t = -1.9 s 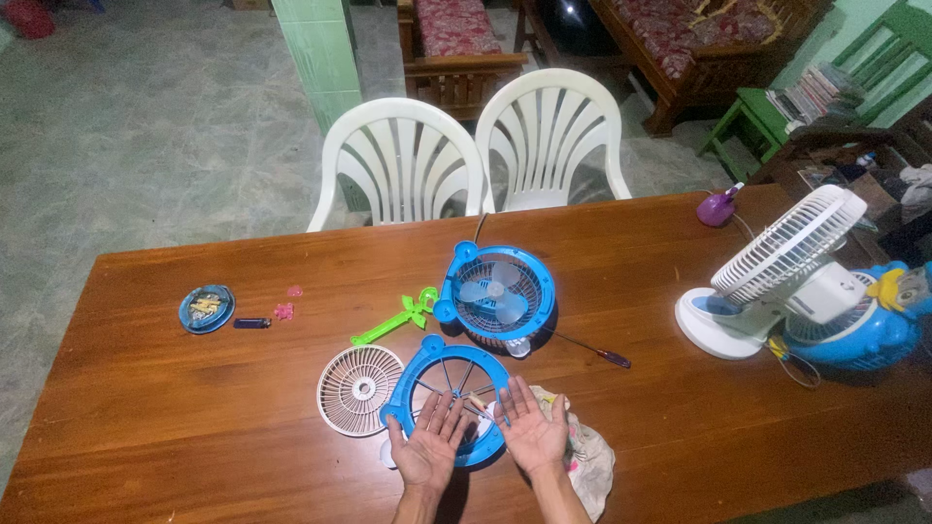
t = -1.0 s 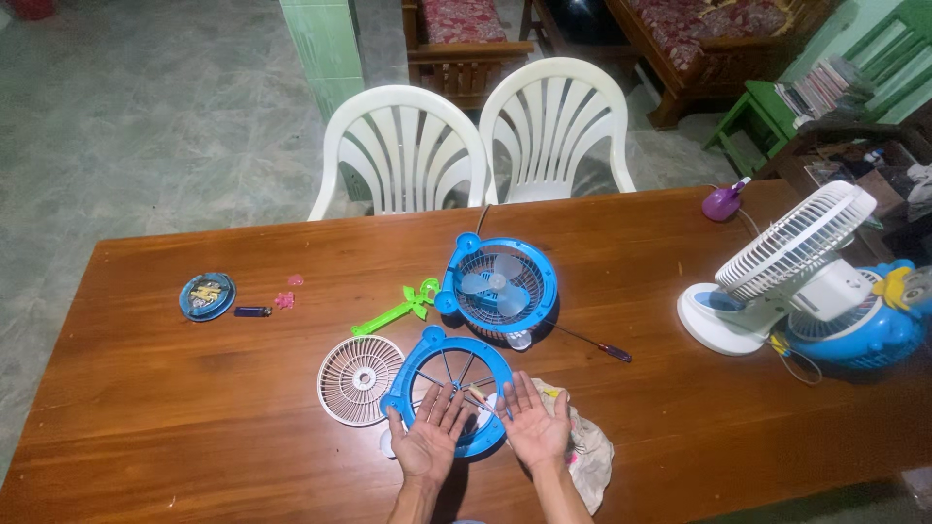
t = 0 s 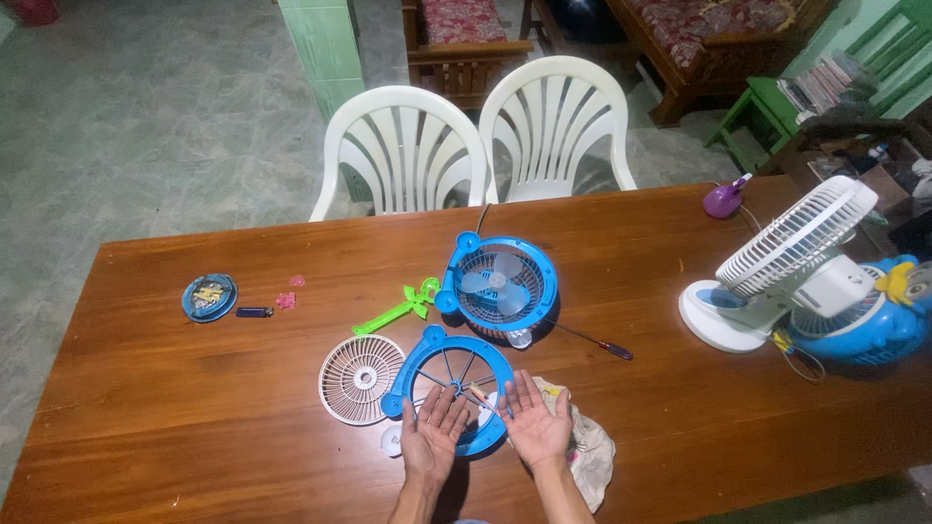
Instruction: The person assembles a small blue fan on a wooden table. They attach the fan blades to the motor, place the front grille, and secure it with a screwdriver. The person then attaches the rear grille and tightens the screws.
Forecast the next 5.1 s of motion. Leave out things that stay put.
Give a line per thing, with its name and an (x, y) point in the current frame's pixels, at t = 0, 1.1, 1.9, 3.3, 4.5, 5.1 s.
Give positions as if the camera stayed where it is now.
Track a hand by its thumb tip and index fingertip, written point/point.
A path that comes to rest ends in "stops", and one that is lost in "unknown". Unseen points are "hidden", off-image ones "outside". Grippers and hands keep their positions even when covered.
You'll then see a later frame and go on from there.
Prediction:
small blue fan body with blades: (499, 284) (499, 284) (499, 284) (499, 284) (502, 300) (521, 338)
orange toothbrush: (489, 403) (489, 403) (489, 403) (489, 403) (489, 403) (472, 420)
left hand: (403, 401)/(440, 387) (457, 379)/(468, 380) (467, 349)/(479, 356) (492, 373)/(488, 372) (470, 396)/(476, 397) (482, 404)/(482, 401)
right hand: (567, 386)/(523, 372) (504, 360)/(505, 353) (483, 347)/(485, 345) (546, 368)/(538, 378) (540, 360)/(536, 355) (562, 404)/(555, 398)

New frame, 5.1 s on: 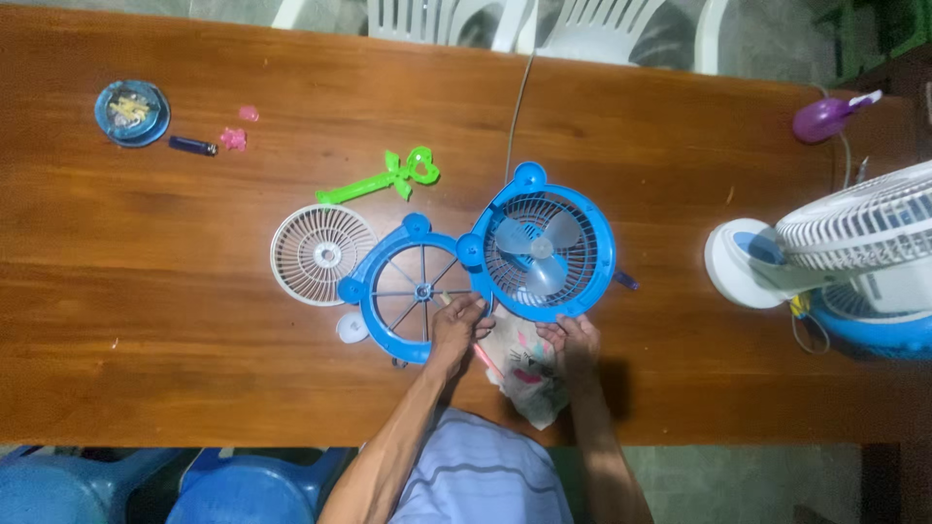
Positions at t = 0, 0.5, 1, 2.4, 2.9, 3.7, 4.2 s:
blue cartoon-face front grille: (424, 293) (424, 293) (424, 293) (427, 280) (403, 291) (379, 304) (388, 290)
orange toothbrush: (473, 341) (466, 340) (471, 339) (477, 310) (463, 308) (461, 274) (475, 267)
white printed cloth rag: (523, 367) (523, 367) (524, 372) (567, 365) stops
left hand: (481, 303)/(481, 296) (485, 314)/(486, 308) (491, 327)/(493, 321) (398, 324)/(399, 322) (362, 330)/(370, 324) (331, 331)/(342, 326) (326, 313)/(341, 307)
right hand: (562, 316)/(556, 307) (555, 320)/(552, 318) (540, 363)/(538, 348) (486, 335)/(491, 338) (468, 325)/(478, 335) (460, 301)/(449, 319) (471, 300)/(463, 317)

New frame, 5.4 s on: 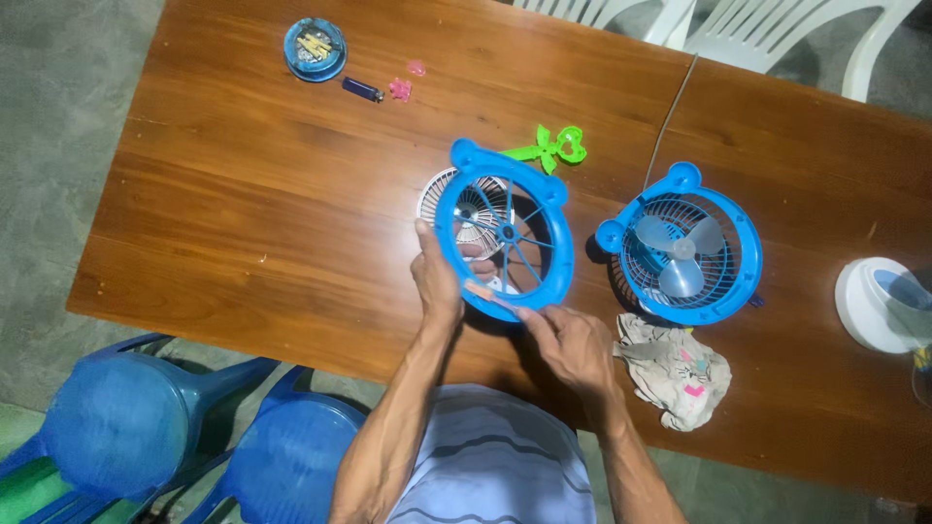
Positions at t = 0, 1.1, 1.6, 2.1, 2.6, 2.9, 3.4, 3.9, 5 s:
blue cartoon-face front grille: (505, 236) (517, 250) (515, 265) (525, 259) (512, 243) (502, 242) (508, 248) (505, 234) (500, 252)
orange toothbrush: (502, 303) (503, 244) (537, 227) (507, 250) (568, 236) (542, 276) (516, 307) (508, 277) (495, 238)
left hand: (418, 228)/(460, 226) (445, 252)/(480, 255) (455, 263)/(485, 275) (448, 247)/(485, 252) (421, 203)/(465, 220) (422, 189)/(461, 213) (445, 177)/(470, 206) (451, 242)/(478, 232) (435, 244)/(468, 263)
right hand: (529, 311)/(539, 326) (515, 253)/(524, 276) (545, 229)/(567, 264) (525, 263)/(532, 288) (560, 251)/(585, 248) (539, 300)/(542, 281) (520, 343)/(525, 308) (495, 320)/(501, 288) (525, 259)/(528, 268)

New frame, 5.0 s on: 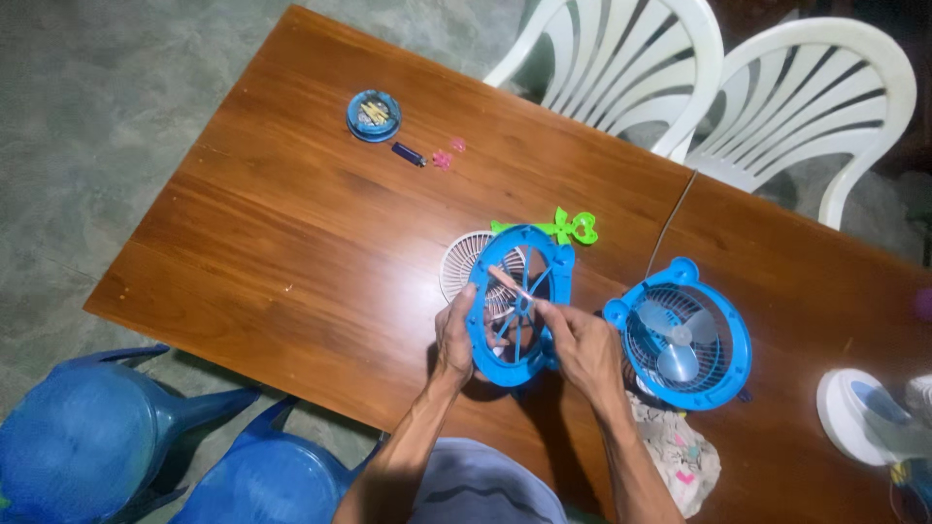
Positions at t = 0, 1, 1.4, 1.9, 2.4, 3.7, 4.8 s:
blue cartoon-face front grille: (520, 304) (514, 298) (500, 280) (497, 273) (500, 265) (496, 278) (498, 250)
orange toothbrush: (518, 290) (499, 326) (548, 319) (525, 339) (536, 345) (588, 288) (525, 334)
left hand: (463, 288)/(488, 310) (456, 260)/(481, 279) (424, 241)/(456, 245) (416, 235)/(451, 244) (419, 235)/(460, 246) (408, 237)/(448, 242) (448, 272)/(483, 298)
right hand: (545, 311)/(544, 322) (523, 345)/(533, 353) (555, 346)/(556, 328) (559, 350)/(556, 363) (559, 347)/(567, 354) (572, 318)/(564, 326) (554, 343)/(555, 359)

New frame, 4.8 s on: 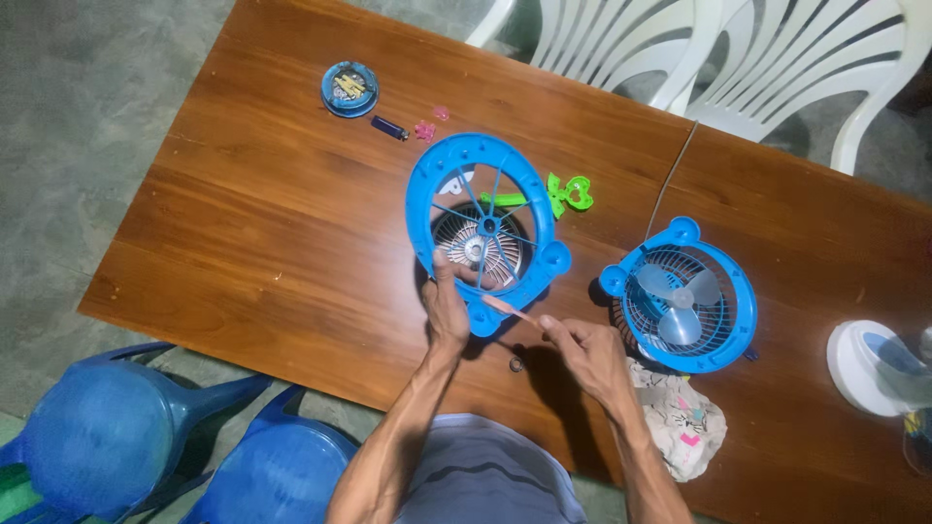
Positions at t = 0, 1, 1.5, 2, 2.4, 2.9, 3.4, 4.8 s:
blue cartoon-face front grille: (485, 230) (486, 229) (478, 230) (461, 227) (454, 227) (461, 238) (482, 255) (696, 310)
orange toothbrush: (518, 314) (503, 323) (537, 307) (545, 306) (575, 294) (546, 311) (552, 315) (592, 338)
left hand: (433, 256)/(473, 280) (423, 252)/(459, 278) (409, 259)/(449, 283) (384, 263)/(429, 288) (389, 267)/(428, 289) (399, 270)/(433, 295) (482, 299)/(481, 314) (585, 274)/(572, 264)
right hand: (547, 322)/(551, 338) (533, 331)/(552, 356) (561, 323)/(568, 339) (562, 325)/(568, 329) (584, 320)/(579, 324) (545, 331)/(552, 334) (556, 330)/(562, 322) (690, 373)/(690, 358)

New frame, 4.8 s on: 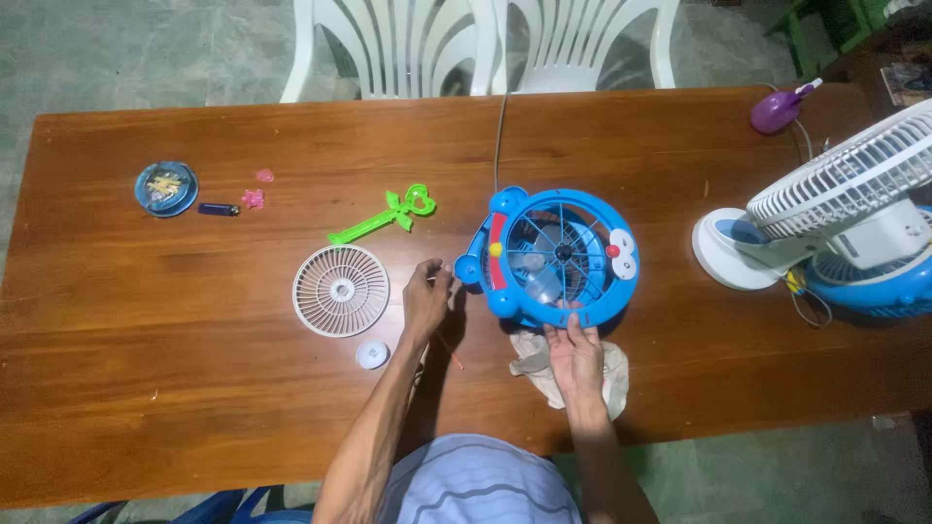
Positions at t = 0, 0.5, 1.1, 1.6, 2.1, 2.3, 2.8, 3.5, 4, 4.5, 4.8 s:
blue cartoon-face front grille: (562, 258) (558, 254) (538, 259) (529, 284) (528, 283) (526, 282) stops
small blue fan body with blades: (546, 262) (550, 255) (532, 264) (521, 286) stops
left hand: (446, 267)/(438, 261) (458, 262)/(460, 262) (489, 315)/(497, 316) (504, 361)/(504, 356) (432, 276)/(435, 270) (451, 281)/(444, 270) (453, 282)/(445, 266) (454, 282)/(440, 265) (455, 285)/(440, 269) (459, 316)/(442, 306) (468, 328)/(458, 302)
right hand: (576, 317)/(575, 303) (573, 311)/(572, 298) (569, 314)/(566, 299) (577, 325)/(570, 311) (574, 322)/(568, 309) (574, 322)/(567, 309) (566, 315)/(564, 305) (551, 303)/(567, 325) (561, 294)/(574, 318) (563, 289)/(571, 278) (566, 290)/(577, 277)

